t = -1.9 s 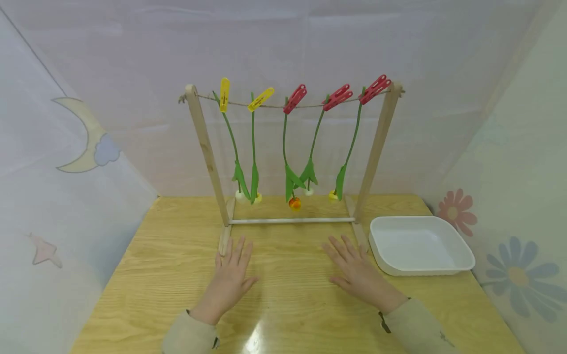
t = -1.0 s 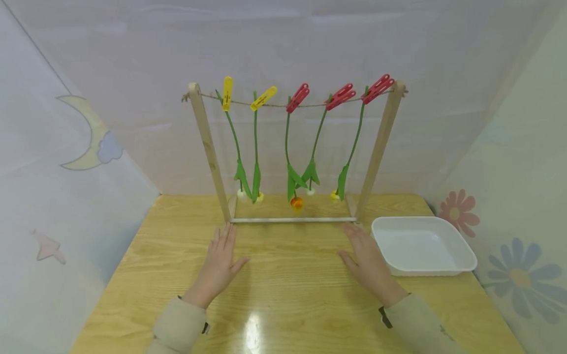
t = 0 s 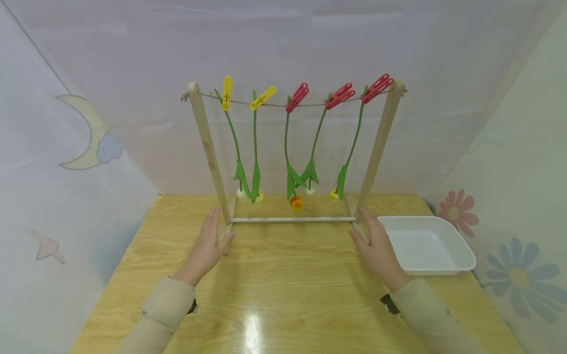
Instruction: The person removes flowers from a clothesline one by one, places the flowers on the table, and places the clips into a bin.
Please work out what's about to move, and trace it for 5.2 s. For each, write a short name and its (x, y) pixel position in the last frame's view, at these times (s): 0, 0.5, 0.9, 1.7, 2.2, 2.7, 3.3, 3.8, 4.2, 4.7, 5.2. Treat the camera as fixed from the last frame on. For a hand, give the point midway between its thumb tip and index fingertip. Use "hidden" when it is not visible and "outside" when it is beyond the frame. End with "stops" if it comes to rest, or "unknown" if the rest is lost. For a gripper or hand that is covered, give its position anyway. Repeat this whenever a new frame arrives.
left hand: (230, 220) (226, 208) unknown
right hand: (362, 219) (368, 212) (375, 203) (379, 190) (381, 185) (382, 182) (384, 173) (382, 165) (374, 168) (376, 174) (376, 172)

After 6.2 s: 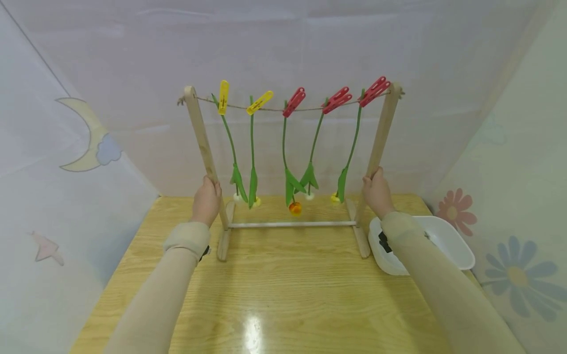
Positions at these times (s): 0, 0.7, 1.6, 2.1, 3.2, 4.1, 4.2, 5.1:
left hand: (221, 184) (221, 184) (222, 184) (222, 184) (211, 167) (206, 148) (210, 145) (225, 133)
right hand: (375, 176) (376, 175) (375, 174) (376, 174) (385, 156) (403, 135) (407, 130) (374, 98)

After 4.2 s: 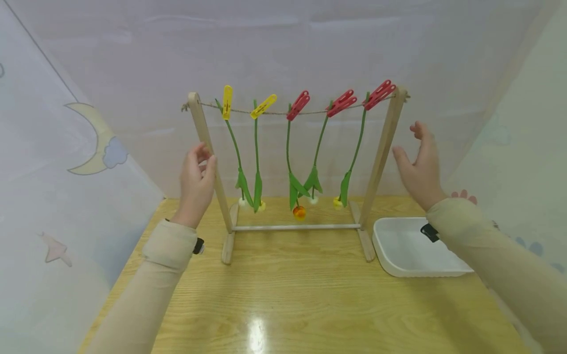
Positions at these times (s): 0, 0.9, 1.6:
left hand: (214, 149) (229, 137) (234, 136)
right hand: (413, 133) (380, 101) (328, 99)

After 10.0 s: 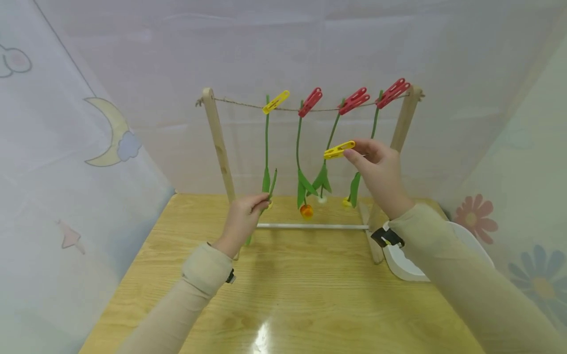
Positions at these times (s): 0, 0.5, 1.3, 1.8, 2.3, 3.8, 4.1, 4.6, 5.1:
white tulip with green stem: (259, 216) (264, 215) (272, 221) (275, 230) (275, 236) (281, 248) (281, 250) stops
yellow clothespin: (339, 149) (350, 156) (366, 168) (380, 177) (388, 186) (407, 207) (410, 214) (412, 222) (409, 228)
left hand: (276, 201) (282, 207) (291, 214) (295, 224) (300, 232) (318, 251) (319, 254) (319, 260) (319, 261)
right hand: (352, 147) (362, 154) (382, 167) (396, 175) (405, 183) (425, 209) (428, 214) (425, 222) (422, 226)

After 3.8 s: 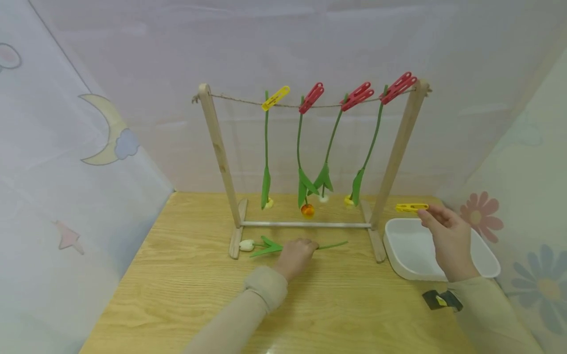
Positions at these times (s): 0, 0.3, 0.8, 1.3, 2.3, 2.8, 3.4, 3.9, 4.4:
yellow clothespin: (412, 206) (414, 213) (416, 221) (413, 227) (404, 234) (399, 241) (401, 249) (402, 254) (402, 254)
left hand: (320, 250) (320, 253) (321, 258) (321, 259) (320, 263) (320, 263) (319, 262) (319, 255) (302, 236)
right hand: (430, 208) (433, 214) (430, 221) (426, 225) (414, 235) (409, 240) (410, 248) (417, 250) (421, 238)

